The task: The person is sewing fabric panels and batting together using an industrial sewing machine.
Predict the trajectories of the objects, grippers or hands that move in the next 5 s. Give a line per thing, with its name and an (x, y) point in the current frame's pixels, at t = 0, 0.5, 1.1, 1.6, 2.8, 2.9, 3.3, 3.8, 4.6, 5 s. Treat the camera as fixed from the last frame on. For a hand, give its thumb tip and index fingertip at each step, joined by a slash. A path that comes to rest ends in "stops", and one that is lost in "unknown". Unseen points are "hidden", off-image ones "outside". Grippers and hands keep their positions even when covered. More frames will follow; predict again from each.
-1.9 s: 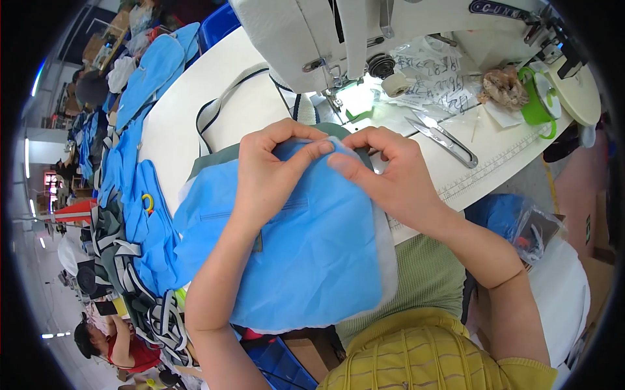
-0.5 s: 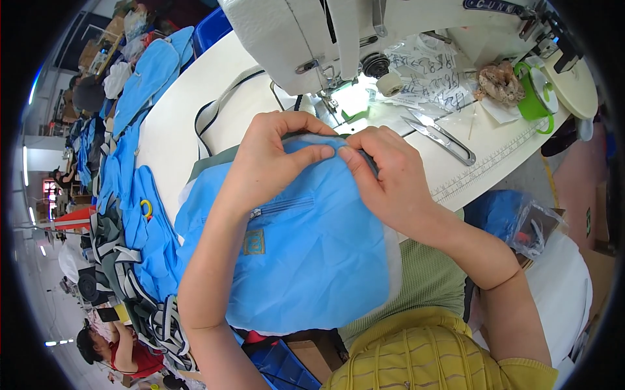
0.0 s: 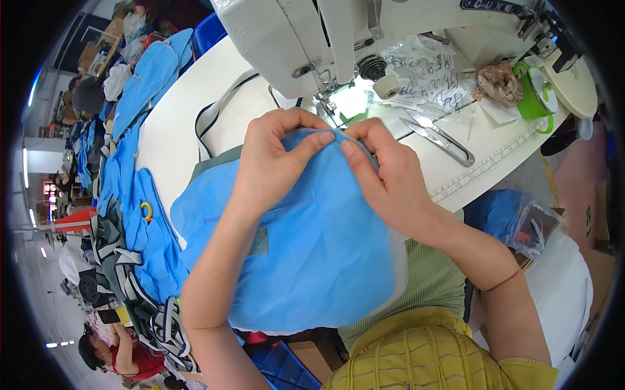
blue zippered fabric panel layered with batting and green backing: (290, 226) (291, 219) (295, 219) (289, 205) (281, 192) (279, 192) (271, 190) (279, 198) (285, 203) (283, 202)
left hand: (327, 142)/(323, 134) (313, 124)/(309, 116) (314, 125)/(312, 120) (316, 113)/(312, 103) (318, 127)/(297, 91) (334, 169)/(310, 111) (356, 243)/(353, 186) (319, 195)/(327, 181) (363, 243)/(360, 224) (341, 273)/(335, 256)
right hand: (345, 151)/(349, 145) (344, 145)/(349, 133) (353, 137)/(356, 130) (345, 140)/(337, 131) (350, 136)/(345, 127) (354, 140)/(348, 130) (384, 238)/(378, 192) (368, 258)/(373, 223) (376, 255)/(386, 228) (377, 253)/(387, 223)

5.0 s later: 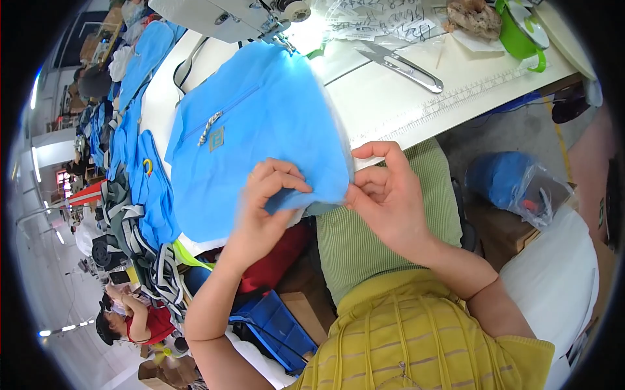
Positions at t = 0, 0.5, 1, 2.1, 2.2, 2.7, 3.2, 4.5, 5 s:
left hand: (310, 208)/(302, 189) (319, 203)/(334, 177) (306, 205)/(328, 183) (308, 209)/(326, 191) (303, 209)/(315, 192) (201, 132)/(204, 129) (181, 175)/(185, 171) (179, 129)/(177, 109) (318, 110)/(313, 81)
right hand: (345, 188)/(356, 157) (340, 191)/(356, 157) (338, 195)/(353, 167) (351, 194)/(337, 178) (342, 189)/(329, 174) (348, 196)/(336, 185) (349, 196)/(336, 185) (350, 199)/(347, 189) (343, 200)/(334, 190)

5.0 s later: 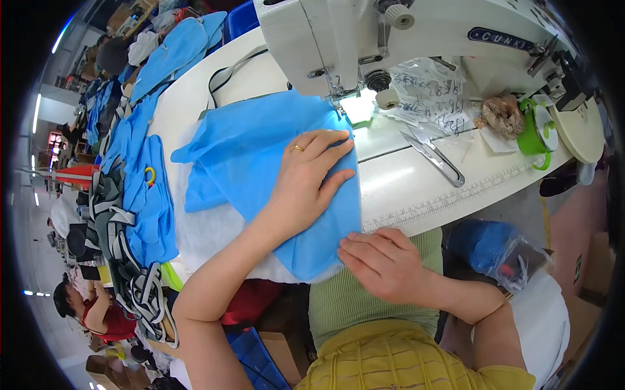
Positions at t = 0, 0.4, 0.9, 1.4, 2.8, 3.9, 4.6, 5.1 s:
blue zippered fabric panel layered with batting and green backing: (268, 183) (266, 172) (259, 158) (252, 148) (241, 139) (239, 145) (250, 179) (252, 185)
left hand: (347, 175)/(349, 145) (344, 162)/(346, 132) (333, 153)/(344, 133) (329, 195)/(341, 182) (330, 148)/(343, 130) (318, 145)/(338, 130) (290, 202)/(287, 165) (323, 180)/(316, 165)
right hand: (354, 263)/(349, 254) (359, 241)/(355, 232) (364, 207)/(355, 196) (374, 199)/(357, 175) (378, 168)/(357, 151) (353, 175)/(338, 151) (361, 176)/(338, 162) (350, 194)/(335, 182)

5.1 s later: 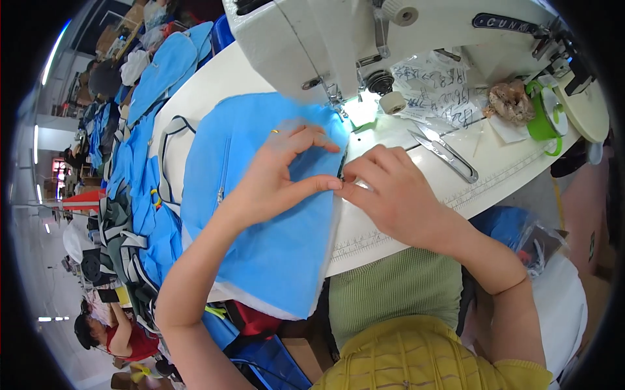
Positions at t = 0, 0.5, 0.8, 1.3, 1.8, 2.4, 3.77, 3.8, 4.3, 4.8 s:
blue zippered fabric panel layered with batting and green backing: (259, 200) (261, 194) (260, 194) (262, 195) (277, 211) (289, 212) (295, 209) (295, 209) (300, 207) (303, 215)
left hand: (332, 187)/(323, 172) (314, 150)/(311, 151) (312, 143)/(318, 145) (329, 164)/(344, 150) (338, 160)/(351, 142) (327, 160)/(346, 145) (345, 154)/(354, 132) (344, 152)/(354, 131) (350, 182)/(367, 158) (366, 281)/(373, 255)
right hand: (362, 198)/(345, 188) (338, 202)/(332, 181) (330, 228)/(320, 208) (328, 243)/(329, 237) (359, 229)/(355, 222) (376, 229)/(365, 220) (385, 213)/(370, 198) (385, 212)/(369, 195) (401, 253)/(385, 234) (394, 278)/(405, 266)

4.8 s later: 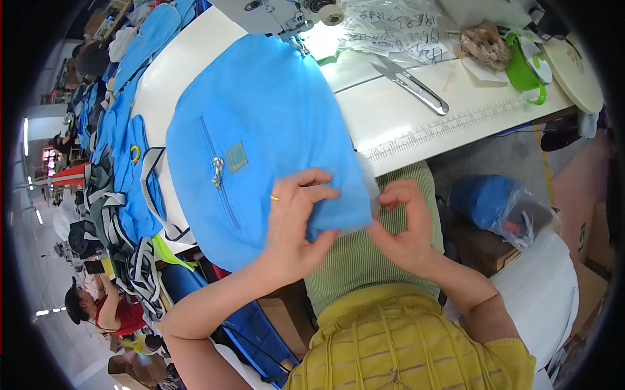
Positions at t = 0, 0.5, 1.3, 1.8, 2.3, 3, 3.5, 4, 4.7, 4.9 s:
blue zippered fabric panel layered with batting and green backing: (266, 151) (266, 154) (253, 151) (250, 149) (252, 145) (255, 141) (248, 118) (243, 111) (243, 107) (239, 99)
left hand: (333, 223)/(336, 191) (298, 180)/(286, 165) (269, 188)/(285, 164) (285, 194)/(298, 169) (294, 185)/(320, 161) (306, 188)/(343, 150) (303, 147)/(335, 110) (277, 136)/(302, 95) (304, 140)/(330, 100) (303, 128)/(323, 95)
right hand: (364, 223)/(375, 208) (351, 216)/(364, 216) (359, 210)/(345, 192) (352, 213)/(348, 207) (354, 219)/(350, 213) (364, 216)/(363, 211) (366, 180)/(353, 169) (357, 172)/(351, 158) (356, 165)/(352, 149) (353, 162)/(347, 146)

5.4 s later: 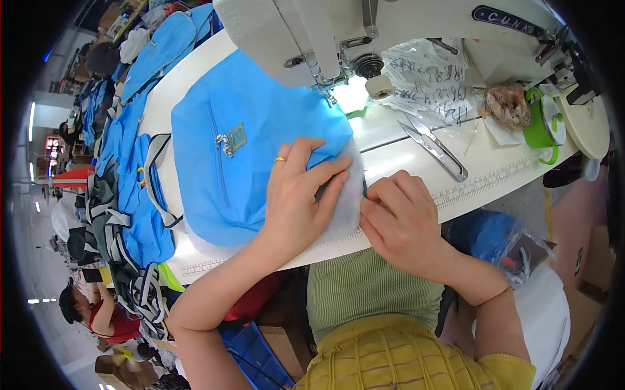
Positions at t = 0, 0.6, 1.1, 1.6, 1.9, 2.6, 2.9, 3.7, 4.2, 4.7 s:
blue zippered fabric panel layered with batting and green backing: (256, 148) (256, 150) (258, 146) (251, 129) (247, 120) stops
left hand: (336, 179)/(345, 162) (331, 182)/(333, 164) (340, 185)/(347, 169) (331, 157)/(340, 142) (329, 144)/(336, 129) (320, 162)/(327, 135) (318, 155)/(328, 138) (310, 171)/(335, 146) (308, 172)/(338, 147) (311, 160)/(339, 137)
right hand: (367, 217)/(366, 204) (365, 224)/(363, 207) (367, 222)/(361, 203) (358, 192)/(349, 171) (357, 183)/(346, 163) (358, 179)/(352, 162) (358, 176)/(351, 159) (359, 182)/(353, 162) (359, 182)/(358, 167) (356, 175)/(358, 162)

